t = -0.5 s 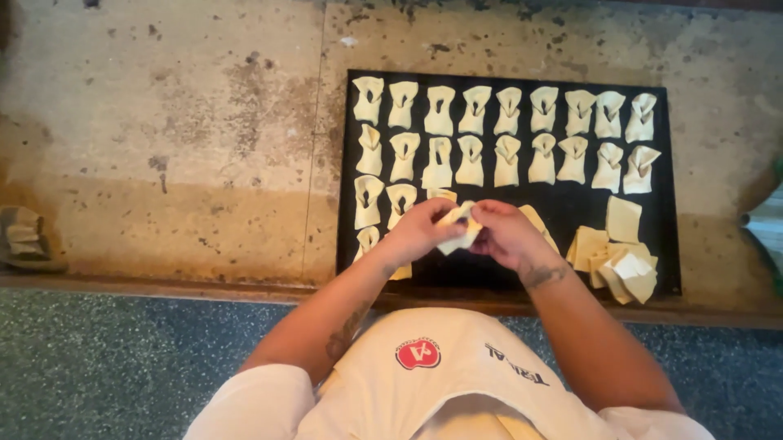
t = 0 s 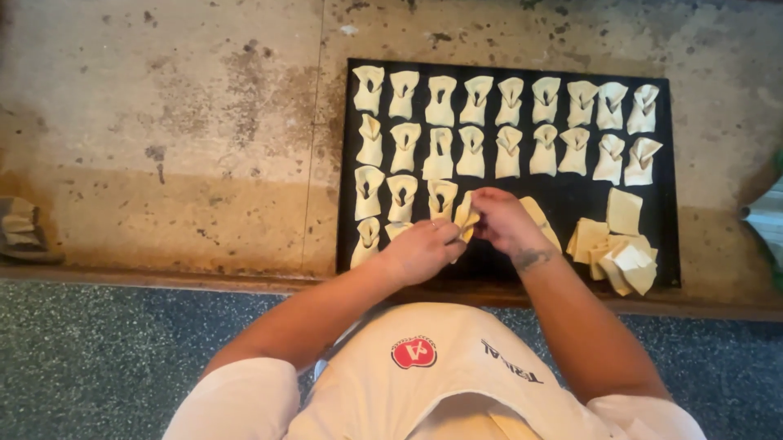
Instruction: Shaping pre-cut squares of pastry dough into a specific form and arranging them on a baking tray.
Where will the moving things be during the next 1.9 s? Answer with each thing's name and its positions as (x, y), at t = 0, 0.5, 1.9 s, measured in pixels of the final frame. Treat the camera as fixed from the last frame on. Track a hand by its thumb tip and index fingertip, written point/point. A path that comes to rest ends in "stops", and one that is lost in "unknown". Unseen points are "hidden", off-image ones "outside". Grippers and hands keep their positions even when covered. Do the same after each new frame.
twisted pastry dough piece: (465, 220) (447, 247) (442, 254)
left hand: (458, 250)/(460, 246) (439, 270)/(436, 275) (436, 236)/(429, 231)
right hand: (471, 196)/(468, 198) (452, 230)/(461, 223) (462, 216)/(464, 214)

